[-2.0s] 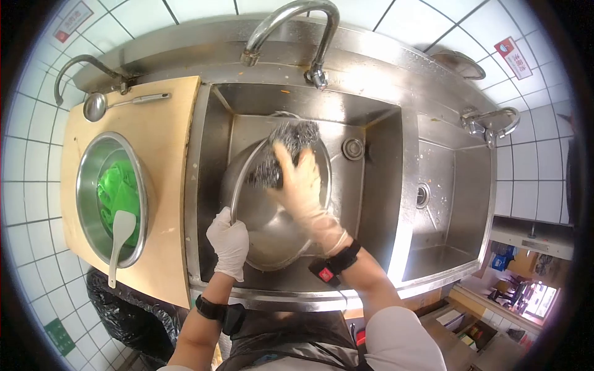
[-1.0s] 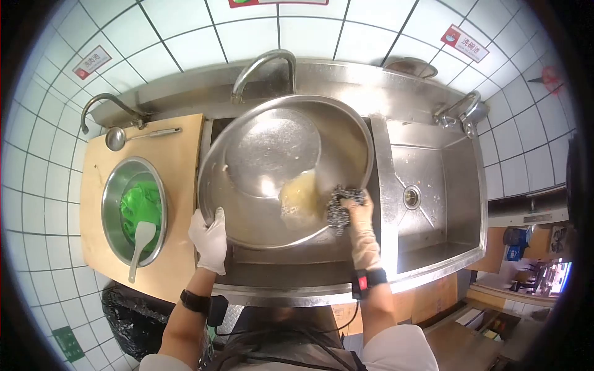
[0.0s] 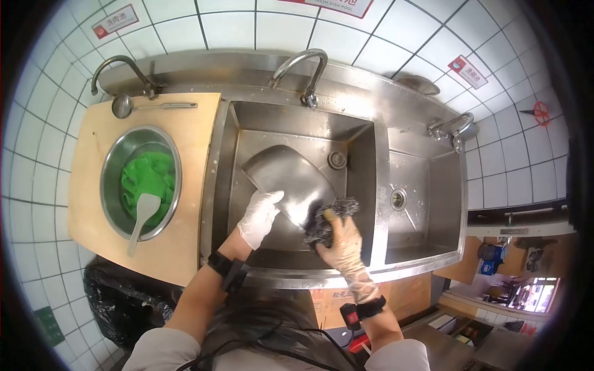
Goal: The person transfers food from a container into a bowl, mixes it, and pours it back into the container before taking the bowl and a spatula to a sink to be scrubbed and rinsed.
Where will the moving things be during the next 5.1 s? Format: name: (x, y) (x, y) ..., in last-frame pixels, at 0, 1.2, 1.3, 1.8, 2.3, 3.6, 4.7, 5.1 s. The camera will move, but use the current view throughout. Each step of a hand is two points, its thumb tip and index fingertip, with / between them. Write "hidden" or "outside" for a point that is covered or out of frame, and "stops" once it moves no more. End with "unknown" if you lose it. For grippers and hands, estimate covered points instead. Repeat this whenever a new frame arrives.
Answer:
large stainless steel basin: (291, 184) (299, 177) (303, 174) (295, 165) (277, 208) (279, 213) (300, 223) (354, 211)
steel wool scrubber: (329, 221) (331, 227) (329, 216) (320, 232) (340, 200) (319, 200) stops
white and teal dishcloth: hidden hidden hidden hidden hidden hidden (538, 193) (435, 206)
left hand: (281, 190)/(282, 187) (267, 180)/(280, 176) (271, 176)/(285, 172) (256, 158)/(274, 158) (243, 180)/(261, 179) (252, 188)/(276, 190) (285, 198)/(291, 199) (343, 198)/(338, 194)
right hand: (320, 242)/(329, 211) (334, 236)/(352, 217) (328, 234)/(362, 206) (310, 233)/(307, 229) (343, 213)/(350, 196) unknown

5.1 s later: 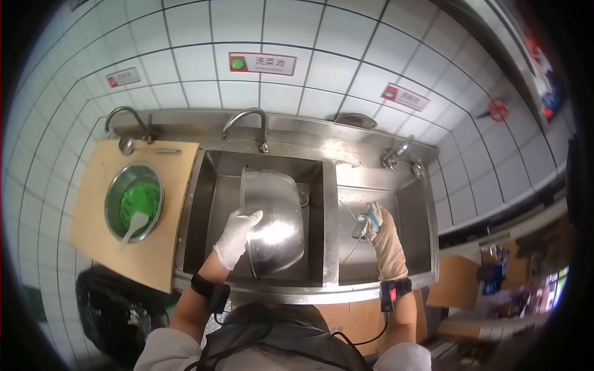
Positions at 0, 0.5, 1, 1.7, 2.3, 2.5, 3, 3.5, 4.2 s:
large stainless steel basin: (273, 222) (244, 201) (229, 179) (223, 174) (217, 181) (219, 175) (221, 176) (216, 185) (228, 187)
white and teal dishcloth: (368, 223) (281, 173) (263, 161) (261, 162) (211, 145) (209, 163) (226, 168) (222, 148) hidden
left hand: (261, 210)/(261, 210) (229, 193)/(234, 189) (224, 173)/(228, 172) (215, 161)/(220, 168) (208, 179)/(214, 183) (205, 168)/(217, 172) (206, 171)/(218, 168) (200, 196)/(205, 201) (208, 187)/(216, 185)
right hand: (376, 206)/(366, 210) (272, 160)/(278, 164) (264, 152)/(267, 151) (261, 153)/(264, 152) (212, 151)/(216, 147) (211, 182)/(207, 168) (232, 183)/(225, 168) (227, 155)/(224, 148) (268, 209)/(254, 211)

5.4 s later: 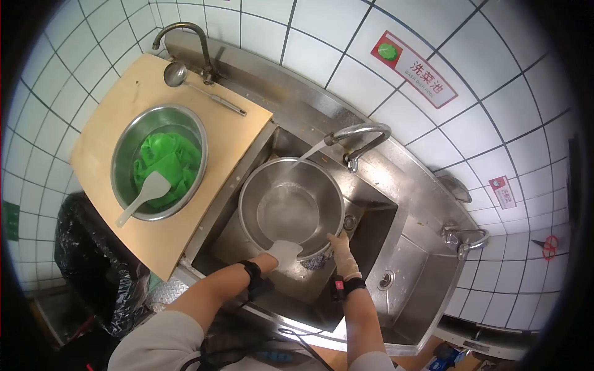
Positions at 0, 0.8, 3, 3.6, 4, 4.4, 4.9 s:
white and teal dishcloth: hidden (302, 148) (293, 177) (298, 164) (286, 165) (292, 163) (292, 169)
left hand: (296, 258)/(295, 253) (286, 136)/(307, 134) (294, 164)/(303, 164) (295, 150)/(304, 153) (282, 155)/(290, 156) (289, 153)/(294, 155) (269, 186)/(273, 186)
right hand: (328, 235)/(333, 228) (281, 170)/(282, 151) (286, 182)/(292, 163) (333, 159)/(332, 155) (334, 167)/(334, 167) (345, 169)/(353, 164) (288, 165)/(286, 162)

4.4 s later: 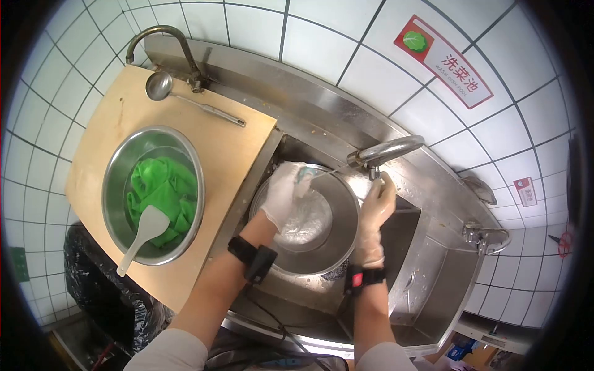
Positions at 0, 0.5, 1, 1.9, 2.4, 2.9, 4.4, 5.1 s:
large stainless steel basin: (304, 219) (304, 219) (306, 221) (319, 223) (333, 230) (348, 238) (347, 250) (355, 258)
white and teal dishcloth: (305, 178) (305, 182) (320, 118) (389, 176) (455, 224) (463, 227) (404, 284) (348, 342)
left hand: (301, 168)/(307, 169) (281, 208)/(286, 205) (275, 223)/(279, 222) (294, 243)/(298, 242) (335, 257)/(336, 256) (364, 273)/(363, 272) (337, 291)/(337, 287) (322, 294)/(321, 288)
right hand: (367, 181)/(375, 175) (301, 178)/(298, 174) (297, 140)/(299, 118) (380, 188)/(382, 170) (450, 225)/(451, 222) (459, 234)/(462, 227) (399, 299)/(402, 288) (343, 356)/(341, 350)

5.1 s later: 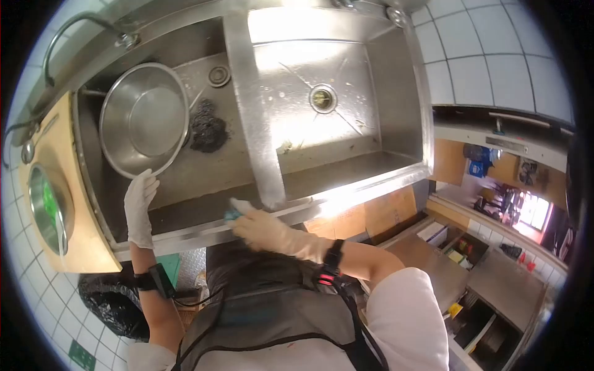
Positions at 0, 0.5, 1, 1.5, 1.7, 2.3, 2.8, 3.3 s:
large stainless steel basin: (145, 121) (154, 113) (142, 118) (139, 130) (130, 144) (286, 91) (339, 86) (378, 64)
white and teal dishcloth: (238, 212) (385, 174) (414, 130) (208, 110) (212, 120) (430, 112) (406, 117) (393, 119)
left hand: (141, 177)/(149, 171) (170, 144)/(177, 140) (163, 156)/(169, 158) (120, 174)/(116, 168) (106, 192)/(102, 180) (187, 137)/(189, 115) (321, 102)/(324, 107) (328, 81)/(330, 93)
right hand: (245, 234)/(233, 226) (386, 190)/(378, 177) (406, 129)/(405, 126) (215, 110)/(217, 101) (208, 118)/(212, 110) (414, 97)/(408, 89) (358, 106)/(346, 104) (388, 109)/(384, 115)

